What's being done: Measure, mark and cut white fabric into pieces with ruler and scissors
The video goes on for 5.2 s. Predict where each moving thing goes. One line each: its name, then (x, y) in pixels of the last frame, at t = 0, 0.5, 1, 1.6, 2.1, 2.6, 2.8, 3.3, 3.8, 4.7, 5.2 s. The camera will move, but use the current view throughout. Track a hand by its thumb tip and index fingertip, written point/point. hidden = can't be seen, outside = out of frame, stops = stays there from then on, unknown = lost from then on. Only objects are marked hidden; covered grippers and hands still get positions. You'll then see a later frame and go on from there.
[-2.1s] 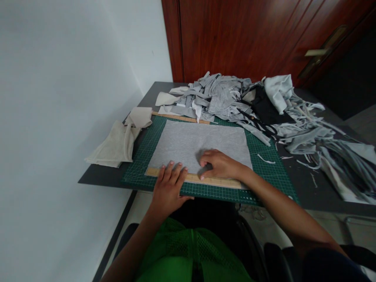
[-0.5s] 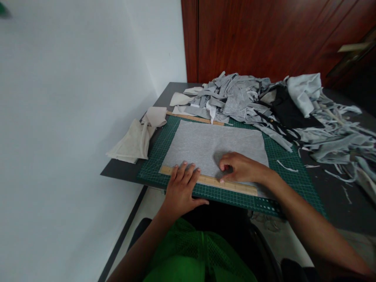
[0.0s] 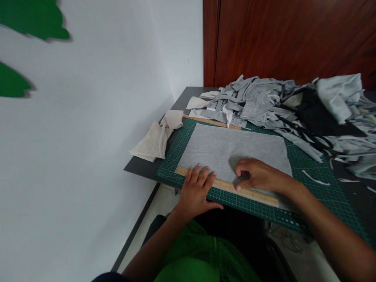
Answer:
wooden ruler: (223, 185) (223, 185) (224, 185) (223, 185) (224, 186) (226, 185) (223, 184) (223, 184) (223, 184) (223, 182) (255, 156)
left hand: (225, 211)/(215, 175) (226, 211)/(215, 175) (199, 170)/(198, 172) (187, 166)/(186, 170) (199, 169)/(197, 171) (229, 182)/(230, 163) (229, 184)/(228, 161) (235, 164)/(233, 154) (235, 165)/(231, 149) (225, 165)/(232, 159) (243, 187)/(237, 158)
right hand: (236, 189)/(242, 180) (235, 189)/(243, 180) (236, 188)/(242, 180) (236, 188)/(242, 180) (236, 189)/(238, 178) (234, 190)/(230, 173) (232, 170)/(228, 162) (236, 154)/(235, 149) (246, 148)/(247, 149) (234, 196)/(236, 183) (276, 160)/(274, 162)

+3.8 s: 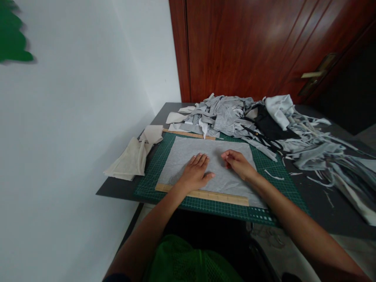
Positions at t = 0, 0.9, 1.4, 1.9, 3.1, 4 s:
wooden ruler: (201, 194) (203, 192) (229, 163) (252, 124) (232, 148) (236, 153)
light gray rectangular fabric sheet: (208, 164) (208, 164) (208, 164) (211, 168) (204, 156) (199, 167)
left hand: (213, 174)/(209, 159) (205, 175)/(211, 169) (221, 194)/(214, 167) (236, 203)/(232, 197) (188, 139)/(197, 144) (161, 164)/(155, 168)
right hand: (220, 157)/(221, 158) (214, 204)/(215, 192) (245, 165)/(244, 167) (242, 144)/(253, 150) (223, 152)/(226, 157) (233, 168)/(241, 161)

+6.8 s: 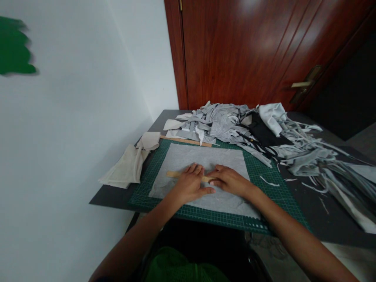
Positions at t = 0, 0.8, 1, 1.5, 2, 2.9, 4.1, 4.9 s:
left hand: (214, 191)/(206, 171) (199, 181)/(209, 176) (210, 187)/(212, 179) (216, 195)/(214, 176) (207, 187)/(211, 178) (207, 184)/(210, 174) (207, 185)/(209, 175) (206, 187)/(206, 177)
right hand: (211, 183)/(208, 181) (216, 179)/(210, 177) (219, 179)/(215, 172) (225, 174)/(220, 163) (225, 177)/(221, 163) (224, 173)/(221, 161) (224, 174)/(220, 162) (223, 175)/(220, 164)

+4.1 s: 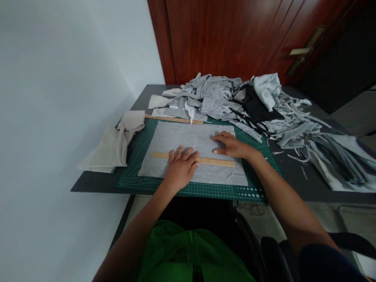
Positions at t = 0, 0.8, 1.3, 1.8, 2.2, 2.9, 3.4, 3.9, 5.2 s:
wooden ruler: (193, 160) (196, 162) (196, 162) (194, 159) (194, 158) (192, 160) (196, 169) (194, 173) (192, 177)
left hand: (197, 163)/(199, 154) (196, 165)/(196, 156) (193, 163)/(193, 157) (193, 160)/(193, 154) (192, 160)/(193, 153) (193, 162)/(193, 157) (195, 168)/(191, 168) (190, 173)/(189, 175) (187, 175)/(187, 178)
right hand: (214, 152)/(210, 140) (213, 153)/(210, 142) (214, 150)/(211, 142) (213, 145)/(212, 138) (212, 144)/(211, 136) (208, 162)/(214, 160) (211, 174)/(214, 167) (209, 170)/(215, 167) (213, 174)/(215, 165)

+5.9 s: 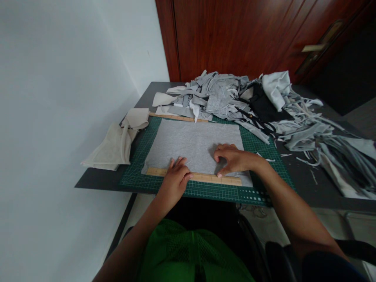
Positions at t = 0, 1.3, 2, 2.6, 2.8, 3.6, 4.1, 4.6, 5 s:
left hand: (189, 174)/(190, 178) (188, 175)/(190, 177) (171, 174)/(177, 175) (150, 172)/(156, 172) (150, 172)/(156, 172) (155, 170)/(158, 173) (169, 170)/(188, 160) (212, 163)/(209, 142) (195, 140)/(187, 128)
right hand: (218, 177)/(219, 165) (222, 180)/(223, 180) (223, 183)/(224, 185) (223, 181)/(224, 185) (223, 182)/(224, 184) (224, 181)/(226, 183) (225, 180)/(224, 182) stops

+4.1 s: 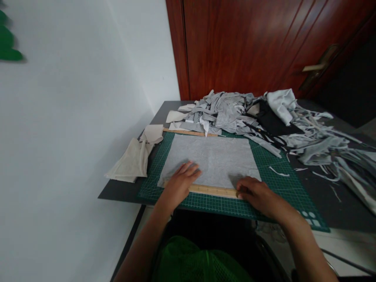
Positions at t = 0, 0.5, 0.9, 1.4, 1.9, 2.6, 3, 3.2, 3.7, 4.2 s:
wooden ruler: (210, 191) (209, 190) (208, 191) (201, 188) (201, 187) (225, 172) (217, 168) (211, 165) (225, 161) (255, 164)
left hand: (184, 182)/(202, 172) (225, 176)/(222, 155) (207, 153)/(198, 141) (197, 149)/(190, 137) (196, 148)/(190, 136) (195, 147)/(190, 137) (189, 142)/(189, 137) (190, 144)/(189, 137) stops
right hand: (241, 194)/(239, 196) (240, 193)/(236, 195) (240, 193)/(236, 194) (240, 192)/(236, 193) (236, 191)/(236, 191) (252, 186)/(252, 193) (241, 187)/(237, 184) (231, 192)/(215, 175) (238, 186)/(232, 172) (258, 188)/(257, 175)

